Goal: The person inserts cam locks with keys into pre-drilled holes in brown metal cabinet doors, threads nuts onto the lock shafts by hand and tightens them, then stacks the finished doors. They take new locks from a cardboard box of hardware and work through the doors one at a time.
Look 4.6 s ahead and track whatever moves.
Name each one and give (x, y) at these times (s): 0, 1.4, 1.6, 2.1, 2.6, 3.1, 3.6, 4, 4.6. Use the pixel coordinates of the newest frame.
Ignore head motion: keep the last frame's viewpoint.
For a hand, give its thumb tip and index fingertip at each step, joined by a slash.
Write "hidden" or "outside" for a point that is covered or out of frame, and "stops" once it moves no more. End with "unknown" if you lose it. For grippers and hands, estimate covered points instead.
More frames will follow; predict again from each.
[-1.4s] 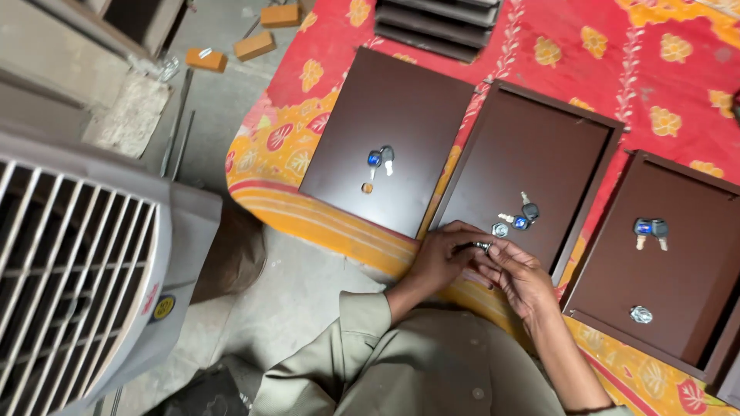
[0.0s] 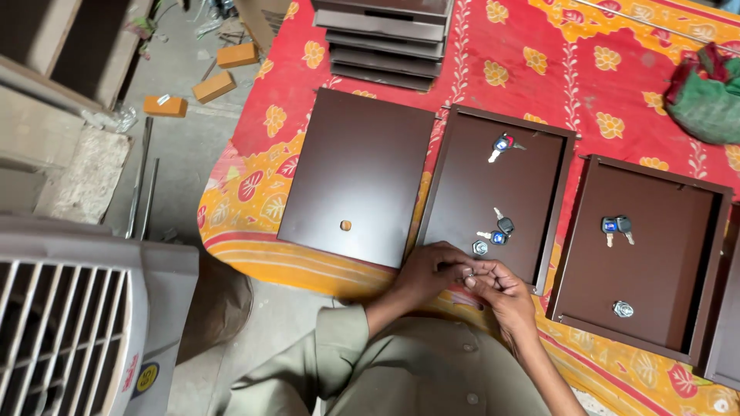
silver cam lock: (467, 273) (447, 260) (446, 260) (449, 266) (448, 267) (452, 269) (448, 268) (449, 270) (448, 275)
left hand: (465, 261)/(468, 254) (432, 245)/(436, 251) (435, 248)/(440, 250) (442, 258)/(442, 257) (446, 266)/(446, 257) (447, 266)/(448, 265) (436, 256)/(444, 265) (443, 273)/(447, 265) (443, 281)/(445, 268)
right hand: (471, 279)/(470, 267) (450, 271)/(454, 254) (450, 271)/(454, 256) (448, 276)/(453, 259) (450, 279)/(454, 262) (453, 280)/(454, 263) (450, 281)/(452, 264) (447, 282)/(450, 265) (449, 288)/(449, 270)

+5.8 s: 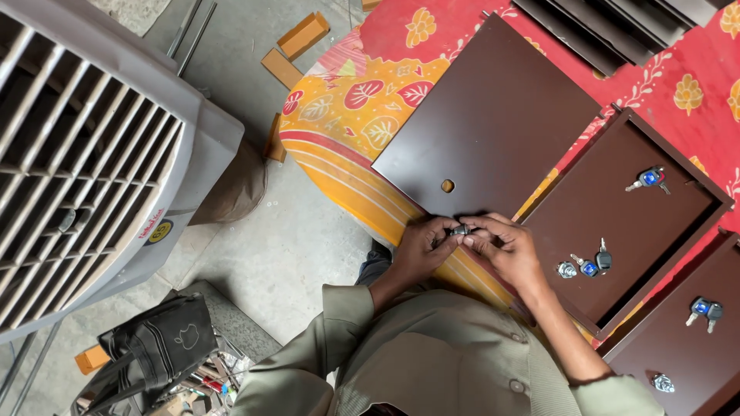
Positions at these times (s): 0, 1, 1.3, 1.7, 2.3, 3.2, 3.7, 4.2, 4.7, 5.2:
brown metal cabinet door: (487, 129) (468, 131) (465, 136) (462, 136) (459, 126) (471, 161) (470, 153) (477, 152) stops
silver cam lock: (461, 230) (457, 187) (456, 189) (459, 188) (465, 197) (472, 210) (472, 200) stops
silver hex nut: (454, 231) hidden hidden hidden hidden hidden (415, 178) (449, 190) (479, 200) (492, 203)
left hand: (462, 238)/(457, 229) (444, 212)/(439, 207) (444, 216)/(441, 205) (443, 216)/(441, 202) (450, 204)/(449, 199) (390, 177)/(376, 196) (407, 190)/(428, 173) (468, 205)/(498, 190) (454, 182)/(479, 172) (469, 200)/(502, 188)
right hand: (467, 240)/(462, 220) (452, 194)/(456, 177) (451, 198)/(457, 180) (444, 125)/(468, 74) (461, 226)/(471, 157) (483, 230)/(486, 216) (488, 216)/(485, 208) stops

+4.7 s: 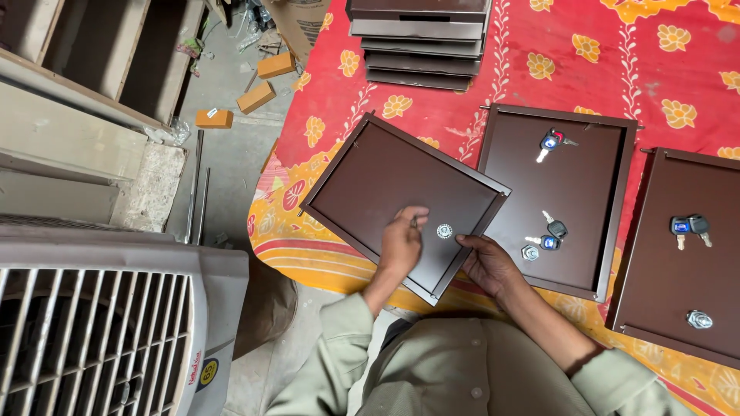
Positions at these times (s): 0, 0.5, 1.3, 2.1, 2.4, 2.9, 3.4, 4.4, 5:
left hand: (412, 229)/(427, 210) (427, 239)/(447, 217) (449, 244)/(449, 223) (445, 241)/(449, 224) (448, 241)/(446, 224) (450, 238)/(441, 225) (443, 241)/(450, 222) (440, 245)/(457, 226) (452, 243)/(445, 227)

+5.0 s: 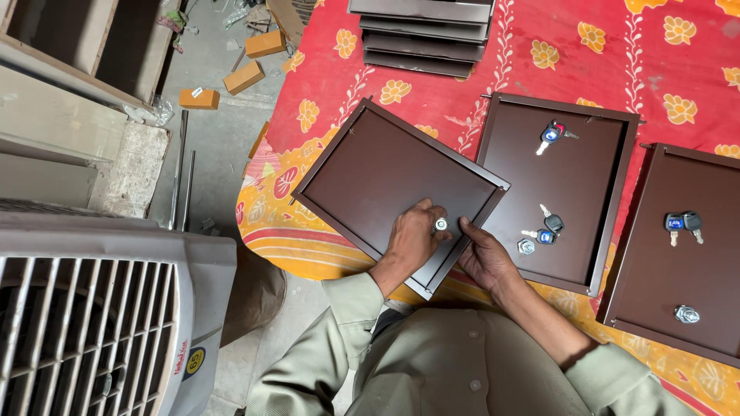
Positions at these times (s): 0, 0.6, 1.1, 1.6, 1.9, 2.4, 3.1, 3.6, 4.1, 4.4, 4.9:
left hand: (448, 235)/(442, 219) (439, 242)/(453, 221) (437, 234)/(450, 221) (437, 232)/(448, 215) (430, 231)/(452, 222) (448, 232)/(437, 218) (429, 235)/(448, 220) (432, 237)/(453, 214) (436, 236)/(456, 215) (424, 225)/(439, 203) (440, 242)/(439, 229)

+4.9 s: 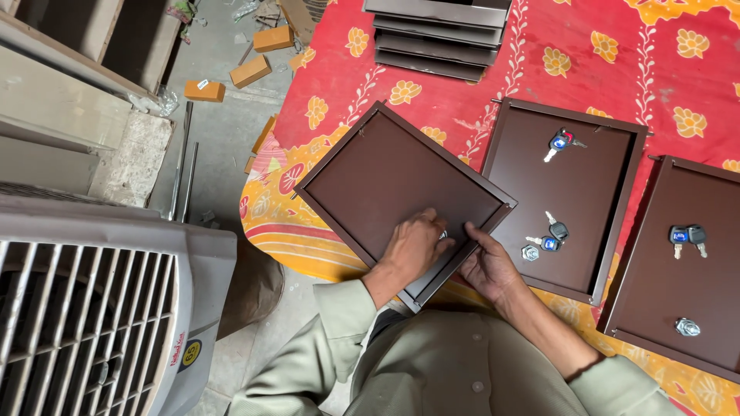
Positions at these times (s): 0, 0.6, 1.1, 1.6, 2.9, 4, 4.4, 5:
brown metal cabinet door: (404, 203) (405, 203) (412, 202) (404, 209) (404, 214) (385, 175) (364, 167) (364, 167)
key bunch with blue and black heads: (554, 236) (554, 236) (554, 236) (554, 236) (554, 236) (547, 222) (529, 208) (529, 208)
silver cam lock: (443, 235) (440, 237) (438, 232) (432, 242) (420, 256) (360, 230) stops
silver hex nut: (443, 235) (440, 237) (439, 232) (432, 243) (420, 256) (360, 230) stops
left hand: (447, 244)/(447, 231) (439, 248)/(436, 235) (439, 248)/(434, 227) (435, 252)/(430, 235) (379, 268)/(344, 245) (323, 252)/(292, 228) (336, 321)/(306, 305) (448, 321)/(450, 294)
right hand: (472, 223)/(461, 223) (463, 235)/(457, 230) (465, 227)/(451, 223) (452, 242)/(447, 236) (453, 253)/(443, 245) (540, 228)/(553, 220) (561, 240)/(585, 214) outside

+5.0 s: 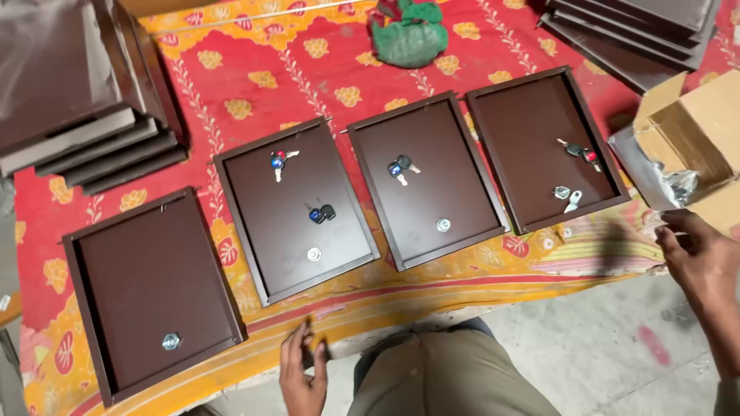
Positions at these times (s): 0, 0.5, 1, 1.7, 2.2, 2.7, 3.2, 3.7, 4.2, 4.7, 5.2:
flat metal cam latch: (573, 201) (590, 201) (620, 217) (588, 216) (593, 214) (629, 213) stops
left hand: (316, 346)/(298, 324) (474, 309)/(460, 284) (598, 219)/(599, 206) (598, 225)/(580, 209) (604, 225)/(588, 217) (592, 208)/(599, 200) (582, 205)/(578, 203) (606, 202)/(602, 199) (600, 206)/(601, 202) (604, 209)/(596, 204) (593, 214)/(600, 207)
right hand: (652, 225)/(658, 220) (575, 209)/(588, 193) (614, 208)/(606, 211) (575, 213)/(572, 209) (582, 214)/(576, 207) (620, 210)/(608, 211) (617, 207)/(606, 210) stops

